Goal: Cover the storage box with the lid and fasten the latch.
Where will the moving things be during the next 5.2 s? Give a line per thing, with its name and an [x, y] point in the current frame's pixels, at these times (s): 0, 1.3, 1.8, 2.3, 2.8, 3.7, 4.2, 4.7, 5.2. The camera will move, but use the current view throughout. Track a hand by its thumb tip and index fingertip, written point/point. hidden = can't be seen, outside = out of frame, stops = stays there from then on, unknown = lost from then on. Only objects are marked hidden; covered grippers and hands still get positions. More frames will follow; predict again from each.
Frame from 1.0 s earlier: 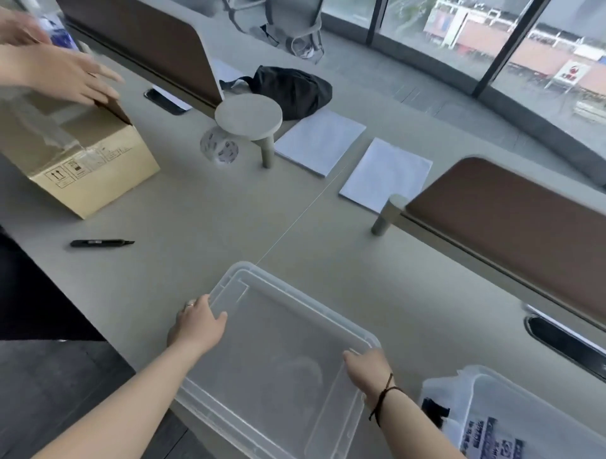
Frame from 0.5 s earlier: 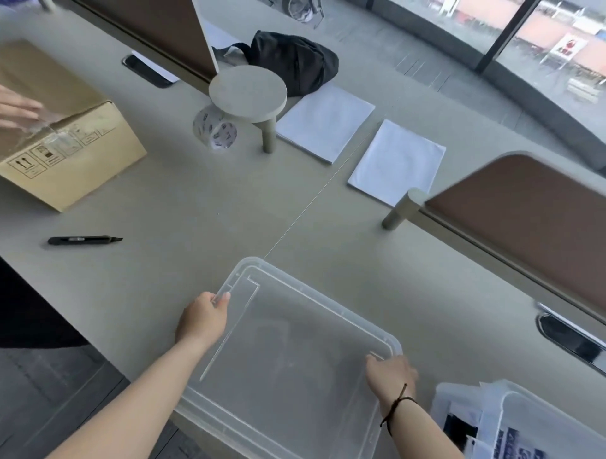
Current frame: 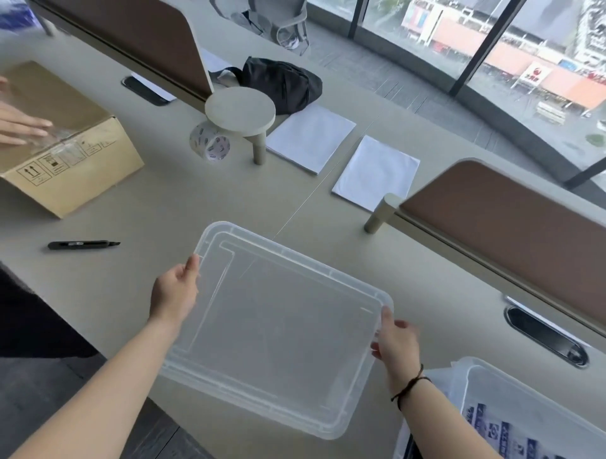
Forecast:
clear plastic lid: [279, 326] outside outside outside outside outside outside outside outside
clear storage box with black latches: [507, 421] [507, 421] [507, 421] [507, 421] [507, 421] outside outside outside outside
left hand: [194, 255]/[193, 286] [510, 448]/[475, 373] [475, 442]/[460, 394] [467, 447]/[445, 403] [459, 420]/[435, 384] [469, 393]/[437, 378] [482, 407]/[448, 367] [499, 415]/[469, 367] outside/[573, 428]
right hand: [384, 303]/[384, 327] outside outside outside outside outside outside outside outside

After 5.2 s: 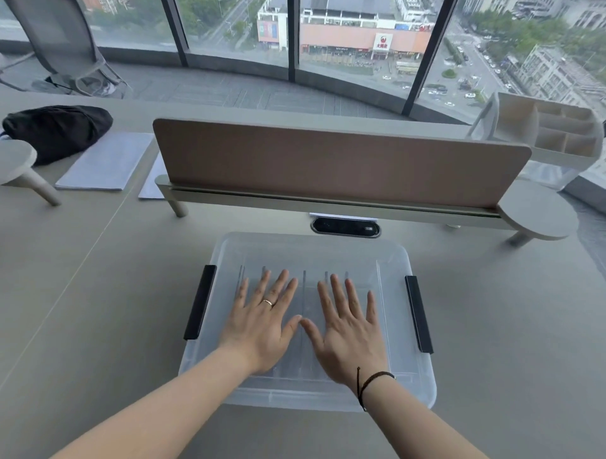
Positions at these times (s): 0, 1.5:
left hand: [300, 315]/[293, 276] [300, 344]/[295, 300]
right hand: [306, 318]/[325, 280] [342, 333]/[342, 321]

